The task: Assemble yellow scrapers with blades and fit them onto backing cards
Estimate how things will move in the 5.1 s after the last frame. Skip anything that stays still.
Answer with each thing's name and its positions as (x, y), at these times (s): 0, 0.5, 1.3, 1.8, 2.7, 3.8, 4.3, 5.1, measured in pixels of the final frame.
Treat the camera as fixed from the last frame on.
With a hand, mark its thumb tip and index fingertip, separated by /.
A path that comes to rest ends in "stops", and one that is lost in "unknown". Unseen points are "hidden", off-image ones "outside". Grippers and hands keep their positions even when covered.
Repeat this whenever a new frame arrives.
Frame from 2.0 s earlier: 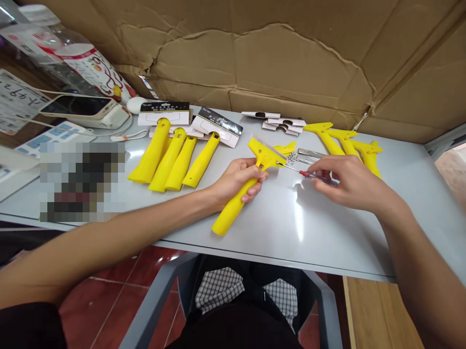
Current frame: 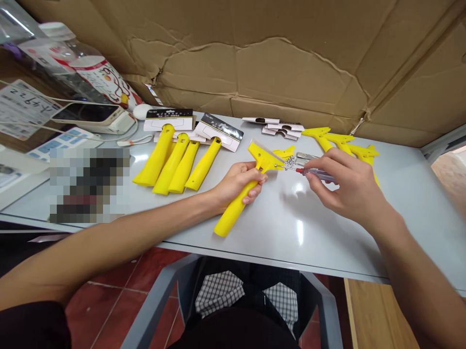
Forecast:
right hand: (310, 174)/(303, 174) (313, 172)/(311, 174) (311, 176)/(304, 170) (310, 180)/(303, 182) (308, 180)/(307, 177) (307, 187)/(310, 185) (312, 179)/(315, 184) (309, 176)/(313, 179)

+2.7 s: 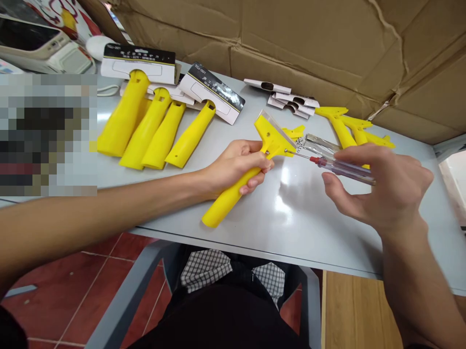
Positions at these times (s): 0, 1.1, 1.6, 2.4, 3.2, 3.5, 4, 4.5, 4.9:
right hand: (325, 169)/(328, 166) (326, 179)/(334, 178) (334, 169)/(338, 176) (330, 164)/(337, 169) (329, 160)/(337, 169) (335, 164)/(338, 164) (334, 164)/(336, 169) (333, 163)/(335, 170) (334, 160)/(336, 167)

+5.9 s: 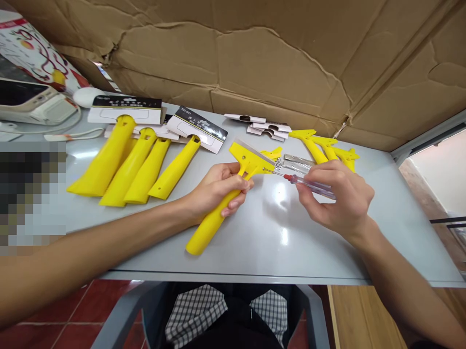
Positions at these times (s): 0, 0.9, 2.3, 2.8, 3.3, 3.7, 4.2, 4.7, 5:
yellow scraper with blade: (229, 198) (230, 198) (225, 187) (227, 181) (233, 184) (237, 187) (238, 187) (237, 190) (236, 191)
clear and red screwdriver: (300, 181) (299, 176) (292, 176) (302, 179) (301, 179) (285, 182) stops
left hand: (256, 188)/(248, 186) (256, 186)/(250, 183) (251, 170)/(246, 175) (250, 154)/(246, 156) (247, 159)/(242, 158) (250, 163)/(247, 161) (253, 164)/(250, 162) (263, 180)/(254, 166) (264, 181)/(254, 167)
right hand: (302, 180)/(303, 186) (300, 178)/(303, 176) (295, 183)/(283, 176) (307, 183)/(297, 182) (305, 181)/(292, 177) (304, 172)/(295, 168) (287, 167)/(279, 168) (287, 170)/(280, 173) (285, 170)/(280, 173)

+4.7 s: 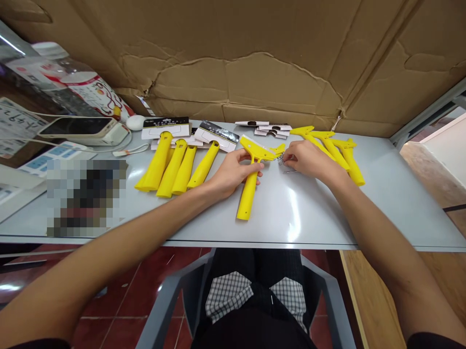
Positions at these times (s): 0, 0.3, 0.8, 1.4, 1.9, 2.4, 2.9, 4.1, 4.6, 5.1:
yellow scraper with blade: (251, 178) (251, 179) (251, 179) (252, 180) (252, 182) (252, 182) (252, 181) (247, 180) (249, 177) (242, 175)
left hand: (271, 168)/(263, 159) (272, 168)/(263, 159) (272, 168)/(263, 160) (274, 170)/(264, 160) (276, 173)/(267, 162) (276, 173)/(267, 161) (276, 173)/(267, 162) (265, 166)/(267, 147) (262, 176)/(274, 168) (265, 159)/(262, 147)
right hand: (291, 161)/(285, 164) (289, 161)/(285, 165) (287, 163)/(284, 167) (287, 160)/(286, 165) (270, 158)/(269, 160) (272, 157)/(271, 161) (273, 158)/(270, 162) (291, 155)/(281, 155) (284, 161)/(274, 164) (298, 149)/(290, 151)

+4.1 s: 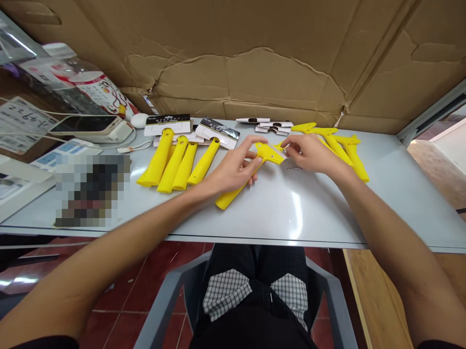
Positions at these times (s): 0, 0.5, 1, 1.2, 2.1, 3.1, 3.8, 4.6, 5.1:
left hand: (265, 162)/(267, 143) (262, 172)/(274, 164) (264, 154)/(262, 142) (265, 152)/(258, 143) (266, 159)/(259, 154) (270, 161)/(265, 157) (268, 162)/(263, 158) (271, 163)/(263, 159) (260, 155)/(258, 153)
right hand: (292, 151)/(282, 151) (284, 157)/(274, 160) (299, 145)/(291, 147) (289, 156)/(283, 160) (289, 153)/(288, 157) (271, 151)/(271, 153) (269, 152)/(269, 155) (269, 151)/(268, 155) (303, 159)/(307, 153)

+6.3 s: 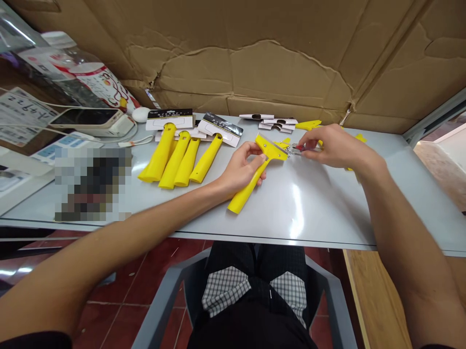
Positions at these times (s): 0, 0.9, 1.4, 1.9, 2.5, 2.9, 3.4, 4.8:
clear and red screwdriver: (304, 149) (293, 151) (290, 147) (283, 147) (294, 146) (291, 138) (289, 143) (288, 140)
right hand: (301, 155)/(299, 152) (295, 153)/(289, 153) (296, 145)/(290, 153) (285, 147)/(279, 154) (291, 135)/(287, 133) (296, 139)/(285, 131) (291, 134)/(287, 131) (293, 140)/(290, 139)

